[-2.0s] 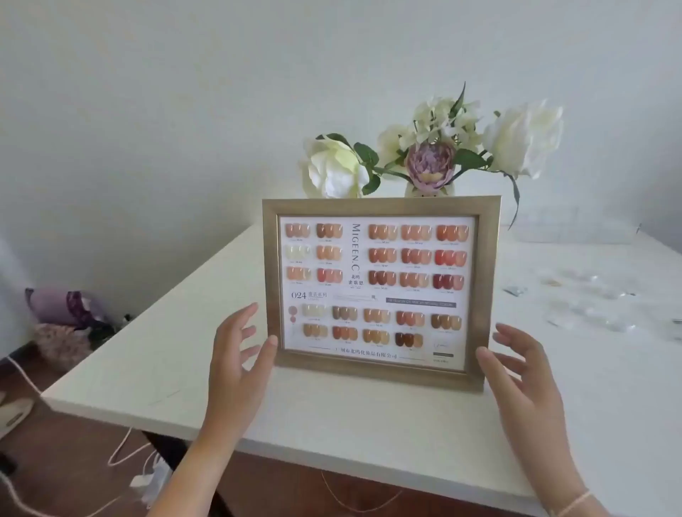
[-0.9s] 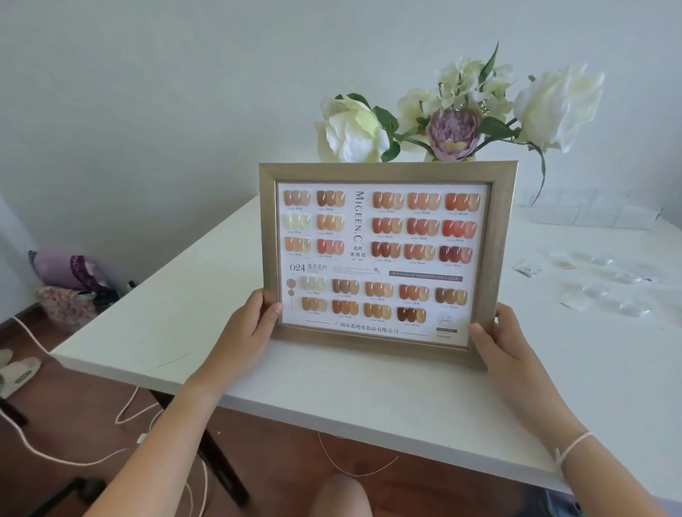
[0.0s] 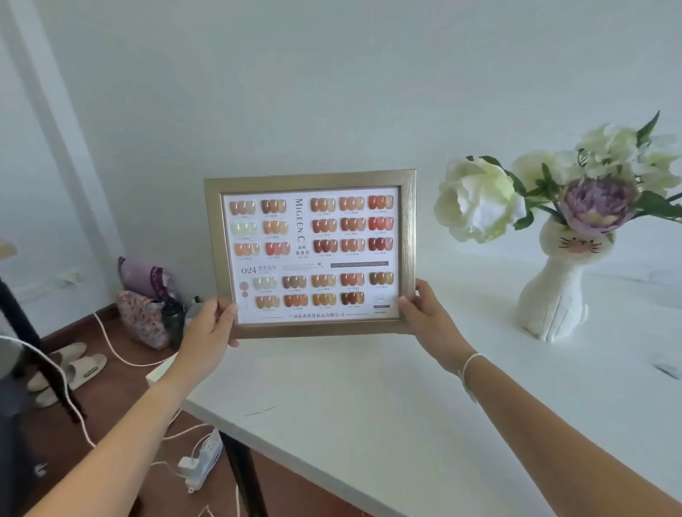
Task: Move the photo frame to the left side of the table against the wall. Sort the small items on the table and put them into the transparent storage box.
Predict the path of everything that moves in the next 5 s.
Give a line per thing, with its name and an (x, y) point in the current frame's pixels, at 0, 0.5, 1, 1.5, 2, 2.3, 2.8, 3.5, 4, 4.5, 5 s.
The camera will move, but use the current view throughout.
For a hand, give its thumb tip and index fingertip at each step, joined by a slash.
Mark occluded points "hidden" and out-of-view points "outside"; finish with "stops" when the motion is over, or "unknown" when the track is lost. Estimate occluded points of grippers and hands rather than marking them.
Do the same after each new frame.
gold photo frame with nail color chart: (313, 254) (369, 228) (393, 215) (402, 219) (398, 225) (399, 224) (393, 226) stops
small bag of silver charms: (667, 369) (667, 369) (667, 369) (667, 369) (667, 369) (667, 369) (667, 369) (667, 369) (667, 369) (667, 369) (661, 355)
left hand: (233, 305)/(234, 316) (306, 258)/(309, 264) (337, 241)/(339, 245) (345, 242)/(346, 248) (342, 249)/(344, 258) (344, 248)/(345, 247) (337, 269)/(330, 256) (510, 357)/(515, 334) outside (680, 363)/(672, 346) (667, 355)/(670, 341)
right hand: (401, 297)/(395, 288) (428, 263)/(427, 251) (446, 251)/(440, 246) (453, 253)/(449, 249) (457, 258)/(456, 261) (455, 257)/(452, 252) (445, 279)/(459, 260) (620, 386)/(637, 348) outside outside outside

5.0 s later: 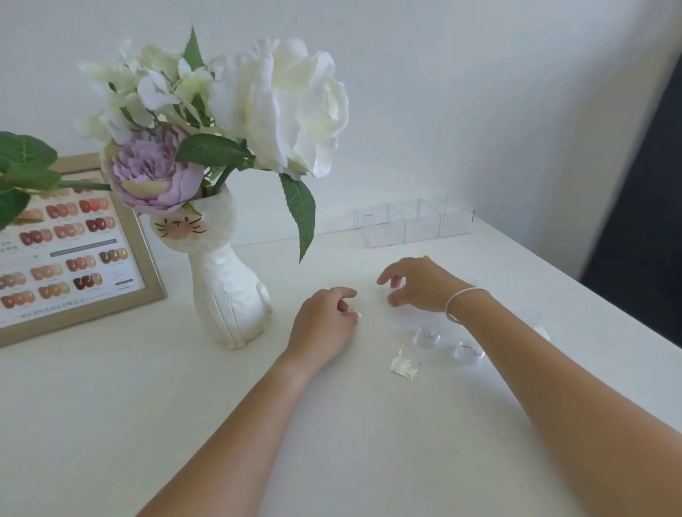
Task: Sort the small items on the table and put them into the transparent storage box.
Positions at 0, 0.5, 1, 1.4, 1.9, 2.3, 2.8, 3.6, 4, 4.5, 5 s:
small bag of silver charms: (353, 309) (375, 232) (379, 201) (378, 230) (376, 235) (376, 235) (376, 235) (376, 235) (376, 235) (376, 235) hidden
small bag of orange-gold charms: (404, 285) (412, 268) (422, 250) (422, 252) (425, 250) (409, 247) (390, 210) (378, 225) (382, 241) stops
small bag of pale shiny charms: (406, 364) (406, 364) (406, 364) (406, 364) (406, 364) (406, 364) (397, 359) (379, 349) (375, 334) (376, 305) (396, 230)
left hand: (354, 309)/(358, 291) (365, 224)/(376, 221) (365, 192)/(373, 190) (366, 207)/(374, 210) (396, 265)/(407, 258) (417, 364)/(404, 332) (404, 359)/(409, 333) (389, 347)/(390, 336) (384, 337)/(382, 325) (383, 307)/(392, 290) (393, 216)/(392, 209)
right hand: (390, 294)/(375, 281) (417, 248)/(411, 248) (437, 234)/(432, 232) (436, 236)/(432, 235) (443, 234)/(435, 231) (427, 230)/(419, 227) (410, 193)/(398, 193) (399, 204)/(382, 204) (396, 210)/(382, 205) (400, 216)/(388, 216) (487, 259)/(472, 255)

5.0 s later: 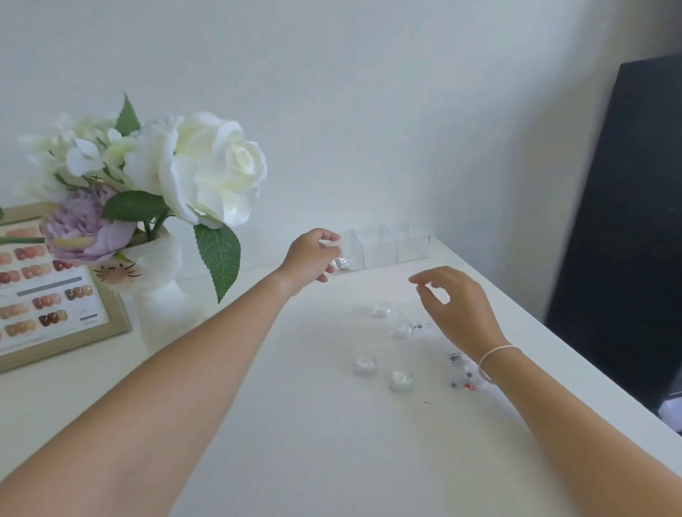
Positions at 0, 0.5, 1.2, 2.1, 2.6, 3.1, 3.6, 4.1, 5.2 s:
small bag of pale shiny charms: (340, 261) (344, 239) hidden (340, 261) stops
small clear bag with dark charm: (419, 324) (419, 324) (419, 324) (419, 315) (409, 257) (402, 223) (408, 251) (408, 251) hidden
labeled bag of colorful star charms: (464, 373) (464, 373) (464, 373) (459, 371) (460, 302) (440, 284) (438, 283) (434, 244) (401, 242)
left hand: (339, 248)/(340, 240) (340, 230)/(342, 222) (351, 239)/(355, 229) (421, 317)/(415, 304) (396, 244)/(404, 246) (382, 211)/(392, 208) (394, 223)/(399, 217) (342, 254)/(339, 244) (330, 252)/(336, 243)
right hand: (422, 288)/(409, 284) (419, 293)/(403, 287) (436, 297)/(421, 290) (445, 353)/(448, 330) (462, 272)/(452, 262) (454, 266)/(456, 254) (454, 266)/(457, 253) (454, 227)/(456, 214) (405, 226)/(398, 204)

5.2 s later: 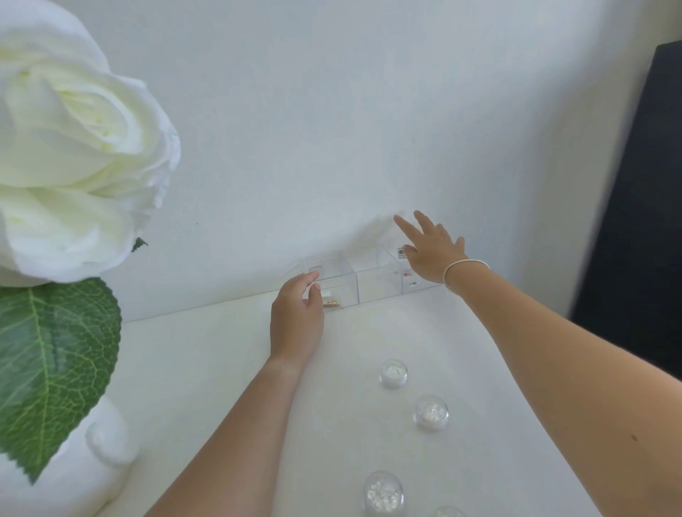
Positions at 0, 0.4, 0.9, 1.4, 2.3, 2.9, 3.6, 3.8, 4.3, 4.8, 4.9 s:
small clear round jar: (393, 374) (393, 374) (393, 374) (391, 373) (373, 289) hidden hidden hidden hidden hidden hidden
small clear round jar: (430, 413) (430, 413) (430, 413) (433, 413) (427, 317) (428, 311) (429, 311) (431, 309) (432, 309) (390, 241) (376, 244)
left hand: (312, 284)/(320, 270) (312, 284)/(320, 269) (318, 295)/(323, 274) (399, 382)/(405, 360) (384, 287)/(386, 283) (352, 249)/(355, 247) (358, 267)/(356, 262) (350, 241)/(355, 239) (308, 280)/(304, 273) (309, 282)/(309, 271) (309, 281)/(310, 271)
right hand: (410, 244)/(398, 216) (415, 240)/(401, 223) (422, 291)/(406, 282) (430, 434)/(426, 409) (424, 319)/(430, 319) (424, 314)/(431, 312) (426, 314)/(432, 311) (427, 313)/(432, 309) (427, 309)/(432, 311) (386, 236)/(388, 239) (374, 239)/(374, 241)

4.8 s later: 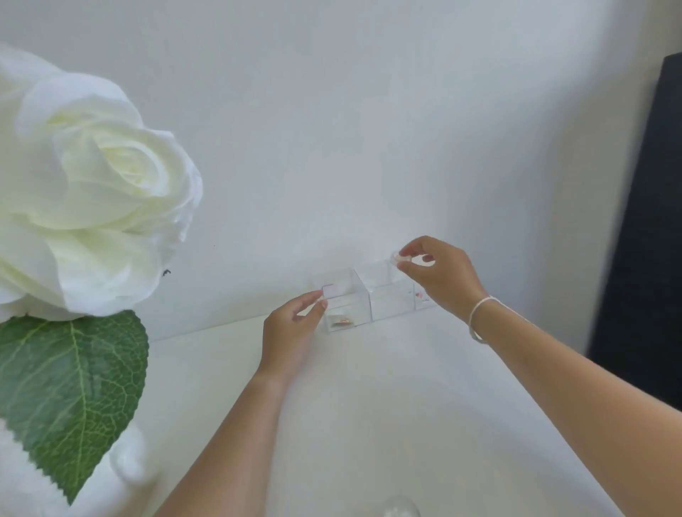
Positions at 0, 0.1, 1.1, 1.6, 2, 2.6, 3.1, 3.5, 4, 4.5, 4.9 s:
small clear round jar: (401, 508) (401, 508) (401, 508) (401, 508) (401, 508) outside (376, 402) (370, 276) (380, 303) (386, 308) (386, 308)
small clear round jar: outside outside outside outside outside outside (476, 407) (443, 337) (443, 334) (446, 332) (443, 310)
left hand: (322, 301)/(321, 289) (322, 300)/(323, 289) (321, 301)/(323, 292) (320, 323)/(324, 311) (362, 496)/(364, 473) outside (391, 400)/(393, 398) (378, 274)/(377, 271) (385, 302)/(376, 292) (377, 263)/(371, 257) (337, 299)/(333, 289)
right hand: (396, 254)/(399, 257) (385, 257)/(384, 259) (388, 263)/(384, 274) (398, 366)/(391, 365) (419, 514)/(415, 511) outside (457, 413)/(457, 402) (429, 336)/(433, 334) (431, 333)/(435, 328) (435, 329)/(439, 325) (432, 308)/(435, 305)

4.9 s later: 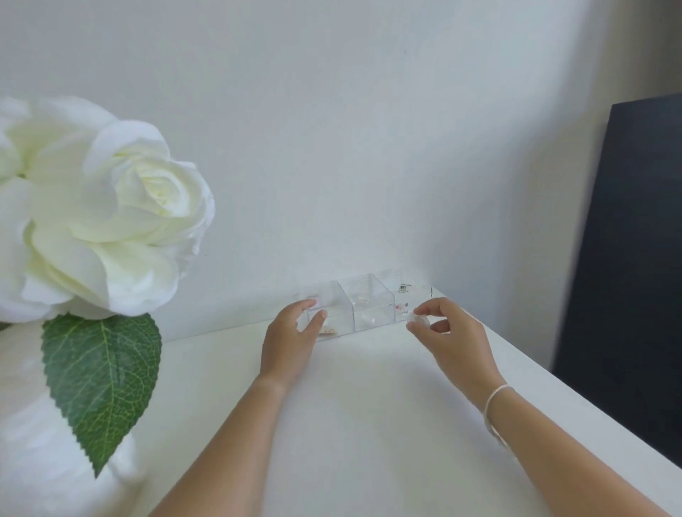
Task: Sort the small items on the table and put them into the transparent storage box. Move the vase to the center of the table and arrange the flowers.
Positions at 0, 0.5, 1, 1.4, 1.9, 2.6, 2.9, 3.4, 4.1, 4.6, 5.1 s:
white cat vase with flowers: (48, 448) (48, 448) (48, 448) (48, 448) (48, 448) (48, 448) (48, 448) (45, 435) (171, 329) (178, 322) (175, 322)
small clear round jar: (419, 321) (369, 300) (372, 310) (363, 313) hidden hidden hidden hidden hidden hidden hidden
left hand: (323, 309)/(319, 300) (317, 309)/(315, 298) (317, 310)/(315, 298) (317, 309)/(313, 296) (289, 380)/(283, 351) outside outside (26, 506)/(28, 422) (160, 366)/(154, 323) (168, 358)/(165, 317) (168, 358)/(163, 317)
right hand: (409, 319)/(412, 316) (368, 294)/(367, 293) (373, 306)/(377, 296) (375, 281)/(370, 286) (351, 397)/(354, 370) outside outside/(116, 426) (35, 516)/(60, 432) (167, 373)/(193, 319) (179, 361)/(198, 312) (174, 362)/(193, 313)

